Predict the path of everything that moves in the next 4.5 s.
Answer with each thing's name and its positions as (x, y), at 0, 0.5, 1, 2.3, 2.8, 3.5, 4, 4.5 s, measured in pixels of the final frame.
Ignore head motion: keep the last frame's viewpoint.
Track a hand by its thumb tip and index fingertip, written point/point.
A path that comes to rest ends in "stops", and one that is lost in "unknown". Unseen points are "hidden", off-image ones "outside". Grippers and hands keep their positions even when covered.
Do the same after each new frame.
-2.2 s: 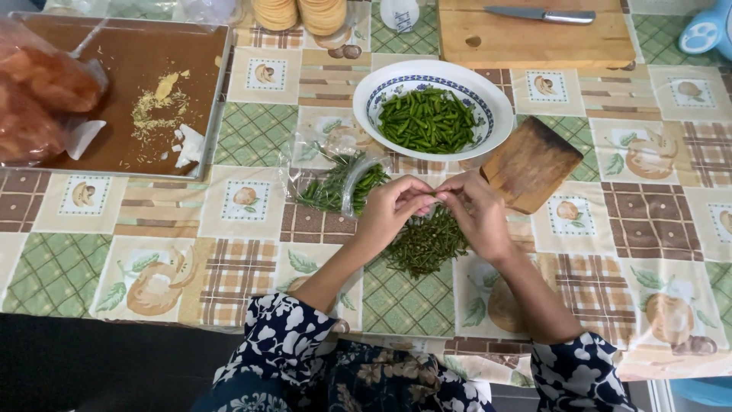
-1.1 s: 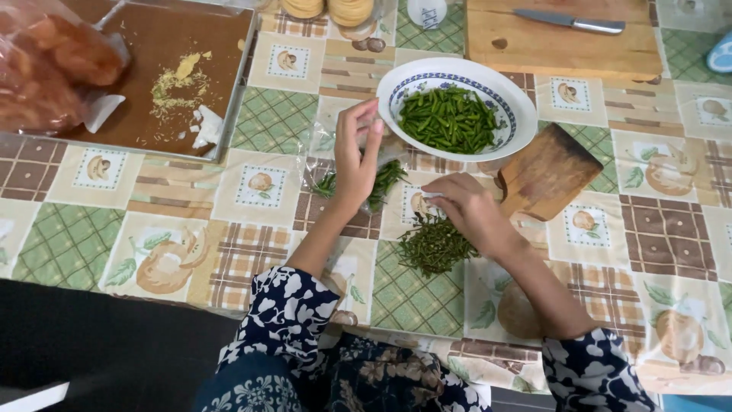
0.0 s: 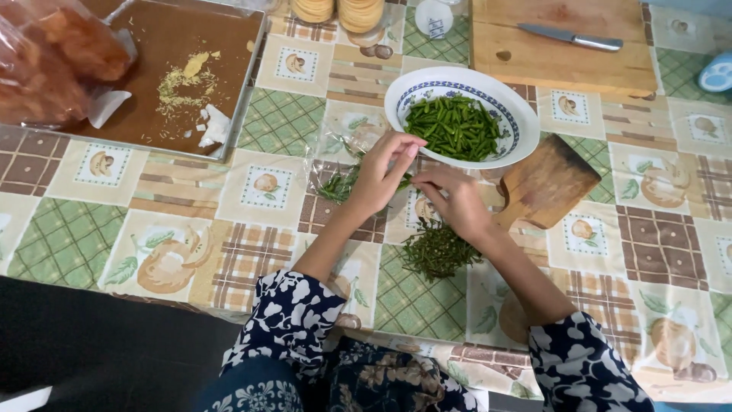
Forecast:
small bunch of green chilies: (406, 181) (434, 176) (441, 177) (432, 179) (445, 183) (439, 185) (451, 196) (452, 191)
left hand: (415, 147)/(424, 141) (440, 186)/(445, 175) (441, 183)/(444, 175) (441, 181)/(444, 177) (445, 184)/(447, 178) (446, 187)/(448, 181) (457, 204)/(459, 198) (445, 189)/(447, 184)
right hand: (415, 185)/(411, 181) (453, 188)/(452, 177) (461, 183)/(463, 175) (469, 227)/(465, 223) (473, 183)/(475, 177) (473, 206)/(466, 207) (465, 196)/(467, 191) (464, 191)/(465, 186)

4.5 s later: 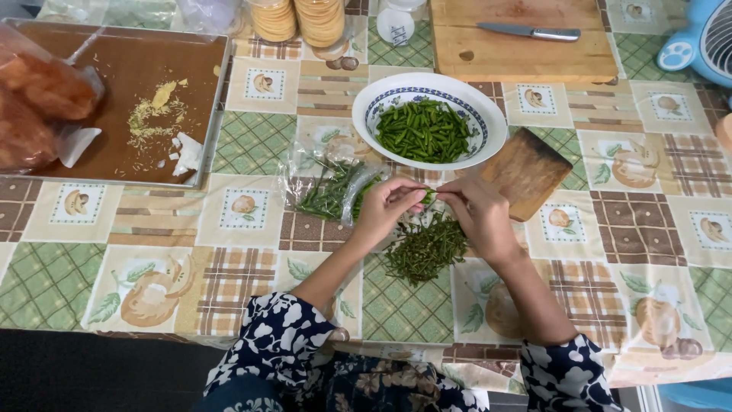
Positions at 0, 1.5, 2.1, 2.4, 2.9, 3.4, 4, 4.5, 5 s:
clear plastic bag of green chilies: (332, 187) (332, 187) (332, 187) (332, 187) (332, 187) (332, 187) (324, 198) (327, 202) (333, 200)
single green chili: hidden hidden (370, 195) (420, 194) (417, 197) hidden hidden hidden hidden
left hand: (418, 196)/(421, 189) (394, 141)/(401, 119) (348, 146)/(346, 129) (411, 188)/(413, 172) (421, 202)/(422, 197) (445, 143)/(454, 133) (338, 151)/(339, 155) (350, 162)/(345, 160) (346, 155)/(345, 150)
right hand: (436, 196)/(436, 191) (423, 218)/(417, 210) (386, 202)/(386, 202) (432, 193)/(433, 186) (430, 196)/(429, 198) (431, 243)/(428, 234) (347, 205)/(335, 186) (359, 206)/(354, 201) (381, 198)/(377, 198)

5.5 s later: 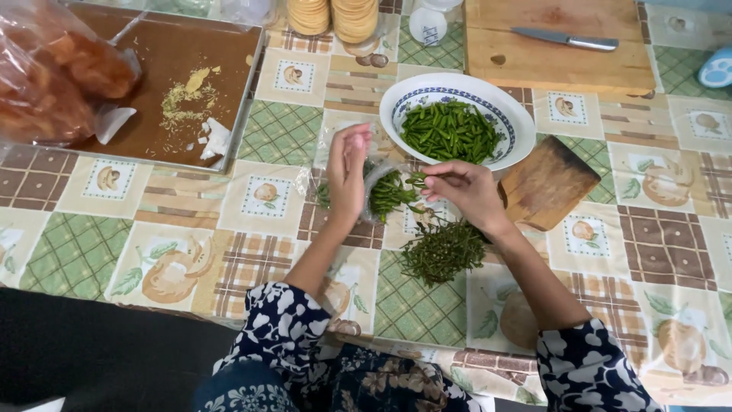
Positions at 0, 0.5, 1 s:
handful of green chilies: (416, 180) (403, 188) (418, 205)
left hand: (362, 139)/(369, 125) (382, 170)/(423, 164) (408, 174)/(421, 182)
right hand: (426, 184)/(424, 172) (405, 204)/(402, 184) (423, 190)/(420, 180)

